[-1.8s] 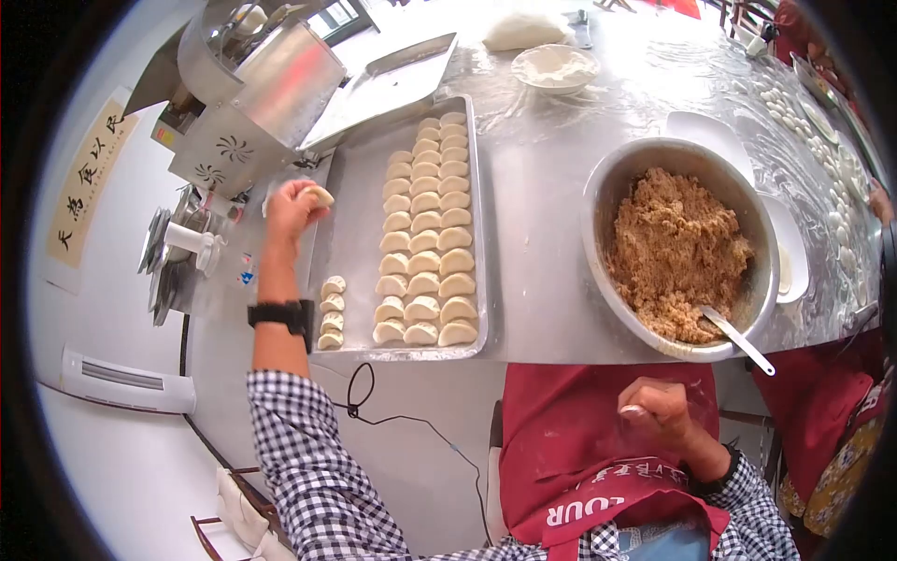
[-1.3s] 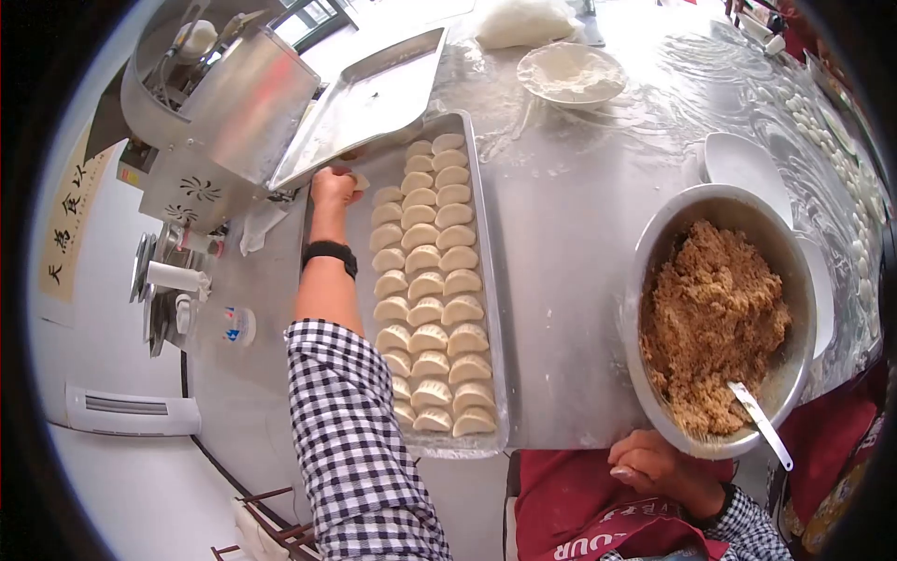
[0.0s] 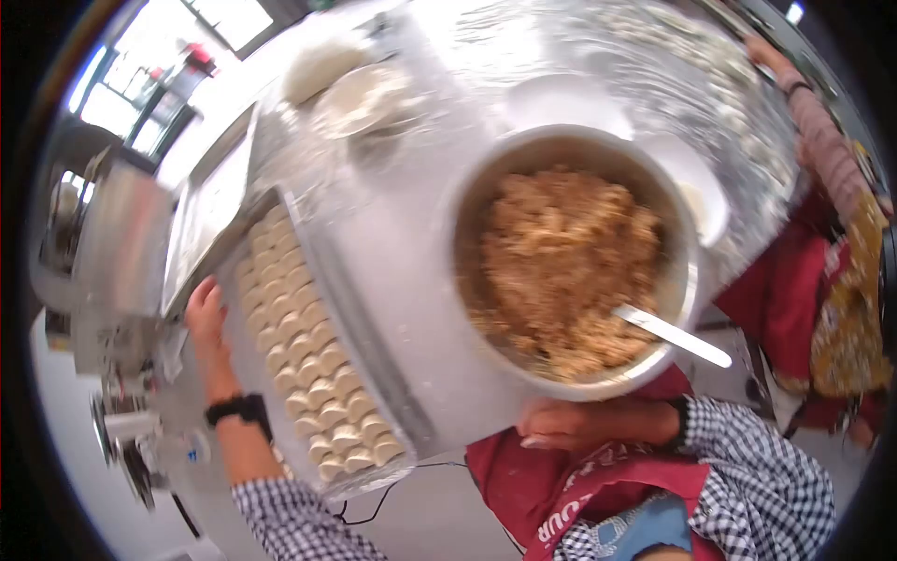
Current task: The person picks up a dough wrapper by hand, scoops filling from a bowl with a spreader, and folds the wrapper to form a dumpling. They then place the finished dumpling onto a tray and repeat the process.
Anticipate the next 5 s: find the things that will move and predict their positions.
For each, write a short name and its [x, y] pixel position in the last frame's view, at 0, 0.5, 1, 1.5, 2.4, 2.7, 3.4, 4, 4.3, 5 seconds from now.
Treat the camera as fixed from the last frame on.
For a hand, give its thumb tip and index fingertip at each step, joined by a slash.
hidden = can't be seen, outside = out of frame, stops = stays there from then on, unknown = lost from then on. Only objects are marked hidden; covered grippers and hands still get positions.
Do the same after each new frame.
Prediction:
round dough wrapper: [692, 208] [692, 208] [679, 211] [690, 213] [747, 233] [727, 309] [601, 389] [586, 435] [570, 438] [571, 415]
flat metal spreader: [673, 335] [673, 335] [673, 335] [673, 335] [673, 335] [673, 335] [674, 333] [653, 324] [666, 315] [656, 330]
left hand: [214, 288]/[211, 278] [273, 526]/[261, 489] [605, 489]/[608, 466] [614, 466]/[620, 446] [696, 410]/[687, 359] [678, 400]/[647, 339] [612, 404]/[583, 363] [596, 433]/[575, 407] [559, 439]/[556, 416] [547, 416]/[552, 390]
right hand: [530, 447]/[536, 438] [702, 370]/[694, 367] [683, 187]/[681, 180] [697, 194]/[695, 188] [751, 210]/[748, 194] [735, 299]/[732, 281] [718, 332]/[720, 321] [678, 334]/[678, 329] [691, 329]/[687, 321] [694, 332]/[685, 328]

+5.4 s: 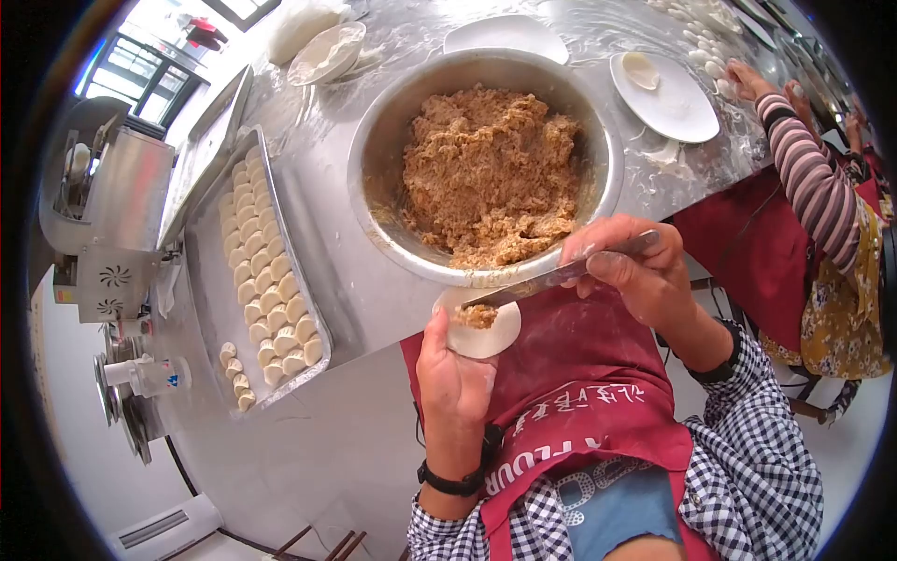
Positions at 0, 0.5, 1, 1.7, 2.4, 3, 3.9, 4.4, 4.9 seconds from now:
flat metal spreader: [558, 275] [581, 210] [555, 292] [546, 283] [581, 226] [568, 248] [513, 320] [525, 337] [544, 313]
left hand: [433, 309]/[457, 284] [430, 312]/[454, 285] [434, 318]/[467, 292] [434, 325]/[461, 302] [432, 322]/[452, 301] [434, 313]/[458, 287] [419, 323]/[448, 292] [417, 324]/[444, 294] [431, 320]/[461, 297]
right hand: [596, 254]/[580, 249] [633, 191]/[619, 183] [579, 275]/[568, 271] [565, 259]/[555, 255] [597, 221]/[589, 209] [612, 227]/[596, 224] [556, 355]/[551, 341] [570, 359]/[566, 347] [579, 295]/[564, 287]

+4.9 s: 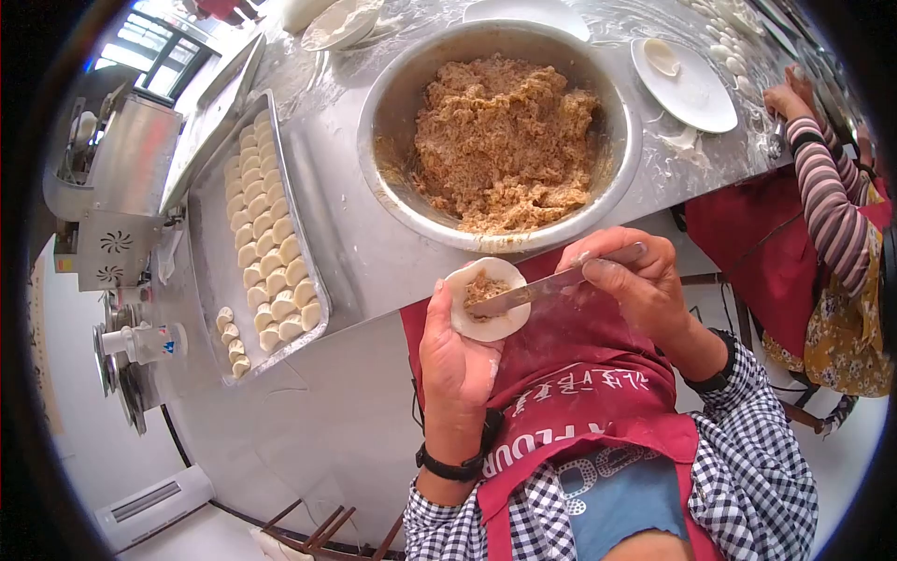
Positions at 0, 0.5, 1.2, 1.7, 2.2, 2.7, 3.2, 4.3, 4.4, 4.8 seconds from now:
round dough wrapper: [486, 299] [477, 303] [506, 327] [553, 348] [526, 367] [534, 378] [529, 374] [544, 384] [546, 385] [556, 387]
flat metal spreader: [555, 283] [608, 202] [597, 198] stops
left hand: [435, 286]/[468, 264] [430, 292]/[457, 270] [458, 318]/[490, 283] [579, 379]/[561, 305] [559, 383]/[535, 324] [553, 381]/[535, 336] [559, 363]/[534, 322] [571, 386]/[523, 324] [574, 387]/[525, 326] [575, 384]/[539, 328]
right hand: [592, 266]/[577, 257] [646, 195]/[636, 185] [605, 319]/[610, 304] [572, 355]/[583, 345] [590, 342]/[598, 319] [566, 377]/[585, 352] [569, 364]/[584, 354] [558, 378]/[580, 362] [561, 381]/[581, 364] [566, 388]/[585, 370]

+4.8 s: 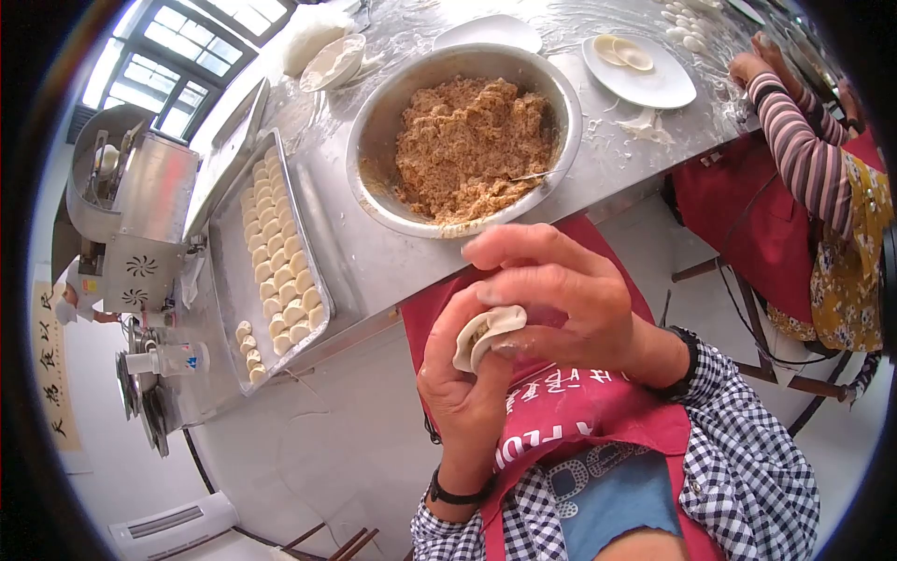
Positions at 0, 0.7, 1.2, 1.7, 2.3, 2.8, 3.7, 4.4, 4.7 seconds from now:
round dough wrapper: [488, 334] [481, 329] [491, 328] [484, 324] [499, 327] [493, 324] [494, 317] [492, 316] [488, 310]
left hand: [509, 333]/[475, 288] [494, 326]/[466, 283] [505, 331]/[477, 279] [489, 324]/[471, 282] [504, 326]/[483, 278] [494, 321]/[479, 280] [494, 317]/[476, 277] [502, 316]/[476, 273] [487, 314]/[477, 277]

